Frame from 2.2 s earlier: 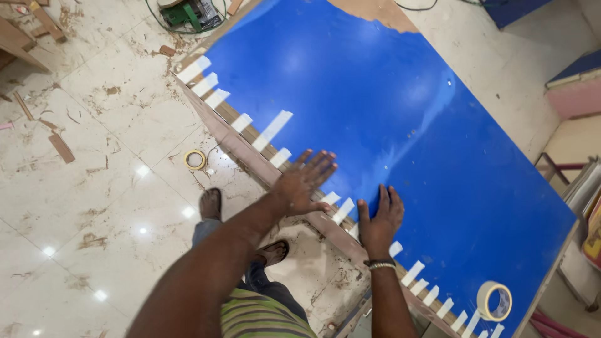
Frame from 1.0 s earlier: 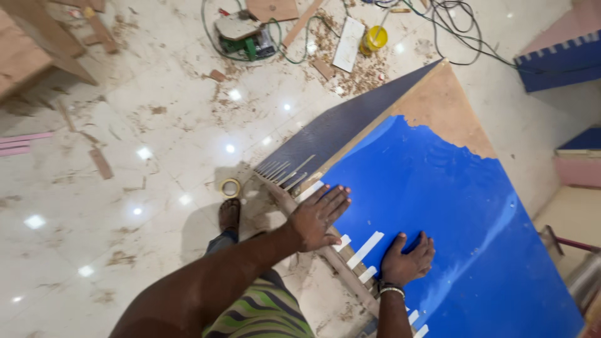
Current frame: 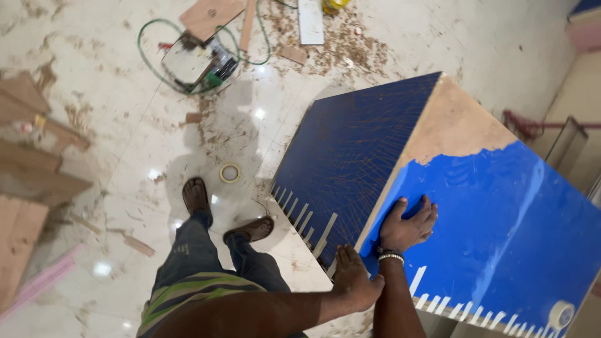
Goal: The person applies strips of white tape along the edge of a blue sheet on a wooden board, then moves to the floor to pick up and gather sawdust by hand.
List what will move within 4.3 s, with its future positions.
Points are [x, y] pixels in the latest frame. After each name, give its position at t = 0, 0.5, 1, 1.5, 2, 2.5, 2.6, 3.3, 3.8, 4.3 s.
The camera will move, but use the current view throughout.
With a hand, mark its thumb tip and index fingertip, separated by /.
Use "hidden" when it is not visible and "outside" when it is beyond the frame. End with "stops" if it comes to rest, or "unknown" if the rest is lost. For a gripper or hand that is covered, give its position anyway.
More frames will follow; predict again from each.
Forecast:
left hand: [383, 277]/[346, 245] [407, 180]/[422, 146] [386, 194]/[419, 150] [386, 203]/[420, 159] [387, 196]/[412, 151] [422, 215]/[427, 167] [412, 245]/[428, 206] [404, 252]/[428, 222] [407, 251]/[428, 221] [403, 246]/[425, 218]
right hand: [403, 201]/[427, 198] [389, 207]/[410, 206] [308, 289]/[349, 284] [313, 276]/[335, 298] [312, 330]/[309, 283] [309, 304]/[310, 277] [304, 298]/[303, 275] [316, 300]/[312, 270] [330, 291]/[314, 270] [341, 271]/[342, 275]

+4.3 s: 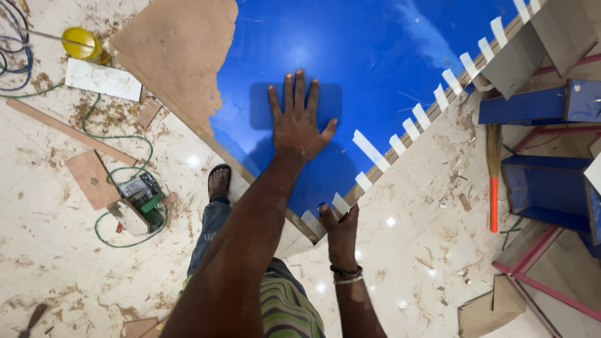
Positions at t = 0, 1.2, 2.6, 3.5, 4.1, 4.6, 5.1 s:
left hand: [333, 120]/[313, 79] [325, 122]/[308, 82] [368, 147]/[374, 103] [428, 95]/[420, 63] [447, 93]/[420, 56] outside outside
right hand: [322, 203]/[337, 192] [304, 218]/[328, 196] [451, 271]/[444, 260] [461, 90]/[477, 54] [473, 38]/outside outside outside

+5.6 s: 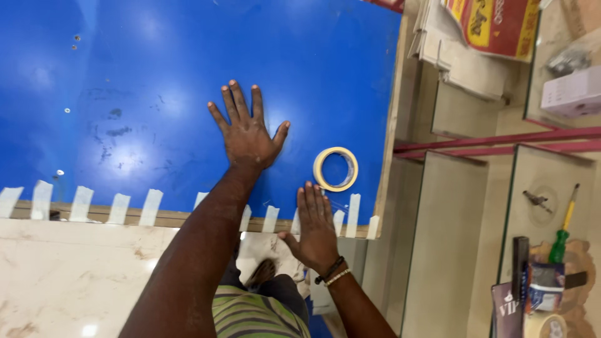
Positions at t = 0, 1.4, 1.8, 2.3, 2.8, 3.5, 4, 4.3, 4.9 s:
wide roll of white masking tape: [335, 169] [335, 169] [347, 146] [352, 137] [251, 86] [251, 77] [154, 66] [54, 30] [48, 34]
left hand: [287, 121]/[252, 85] [303, 171]/[269, 142] [328, 196]/[287, 159] [321, 190]/[282, 153] [231, 133]/[190, 90] [197, 171]/[165, 128] [9, 142]/outside outside outside
right hand: [280, 233]/[305, 190] [337, 157]/[346, 148] [340, 153]/[351, 144] [356, 140]/[368, 127] [271, 100]/[283, 92] [265, 89]/[282, 80] [184, 78]/[202, 70] [115, 58]/[133, 49] [221, 200]/[264, 168]

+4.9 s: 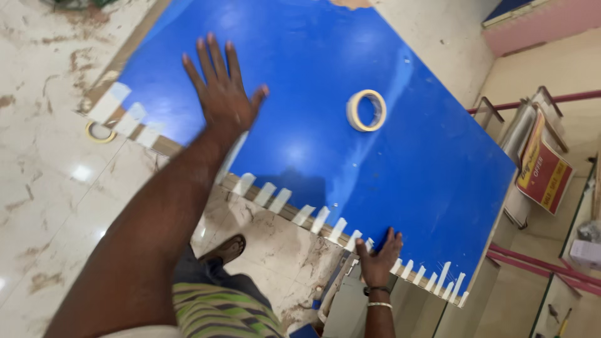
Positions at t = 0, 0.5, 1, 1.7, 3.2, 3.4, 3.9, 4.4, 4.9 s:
left hand: [269, 90]/[232, 45] [365, 183]/[345, 147] [357, 181]/[342, 146] [357, 181]/[342, 146] [358, 182]/[344, 148] [358, 183]/[344, 149] [362, 182]/[349, 145] [364, 234]/[361, 192] [370, 235]/[362, 193]
right hand: [357, 239]/[395, 227] [356, 238]/[383, 223] [365, 241]/[367, 234] [361, 234]/[363, 233] [357, 242]/[367, 229] [359, 239]/[362, 235] [363, 234]/[365, 232] [367, 227]/[368, 225] [364, 226]/[368, 227]

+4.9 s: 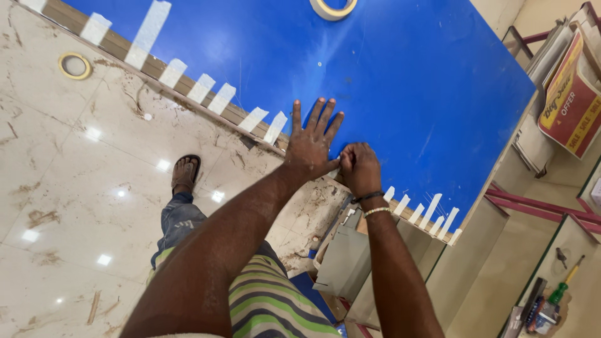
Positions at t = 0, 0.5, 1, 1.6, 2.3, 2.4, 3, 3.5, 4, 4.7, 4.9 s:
left hand: [348, 161]/[340, 113] [351, 161]/[338, 110] [356, 156]/[338, 104] [372, 155]/[353, 105] [362, 176]/[355, 105] [362, 175]/[355, 104] [363, 176]/[355, 106] [363, 181]/[356, 107] [364, 179]/[355, 106] stops
right hand: [343, 153]/[347, 154] [428, 160]/[428, 159] [432, 171]/[434, 178] [426, 160]/[426, 164] [368, 171]/[374, 169] [367, 173]/[370, 170] [369, 179]/[373, 167] [370, 174]/[369, 170] [369, 169]/[371, 170] [365, 181]/[389, 163] [362, 178]/[392, 160]

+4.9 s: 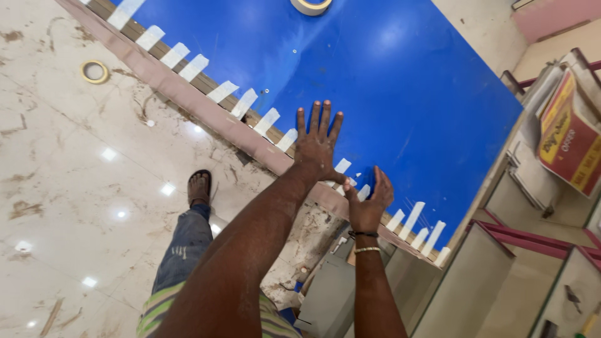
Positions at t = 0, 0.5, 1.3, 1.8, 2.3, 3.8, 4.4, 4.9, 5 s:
wide roll of white masking tape: [311, 4] [311, 4] [311, 4] outside [310, 16] [71, 230] [169, 223] [209, 250] [224, 250]
left hand: [346, 181]/[338, 112] [349, 177]/[342, 117] [337, 158]/[331, 110] [202, 36]/outside outside [35, 201]/[70, 188] [174, 211]/[190, 192] [216, 240]/[229, 226] [217, 246]/[247, 227]
right hand: [344, 186]/[375, 169] [369, 170]/[381, 165] [392, 143]/[398, 140] [323, 28]/outside [307, 27]/[314, 28] [70, 248]/[87, 240] [149, 235]/[159, 226] [191, 257]/[199, 249] [202, 264]/[213, 256]

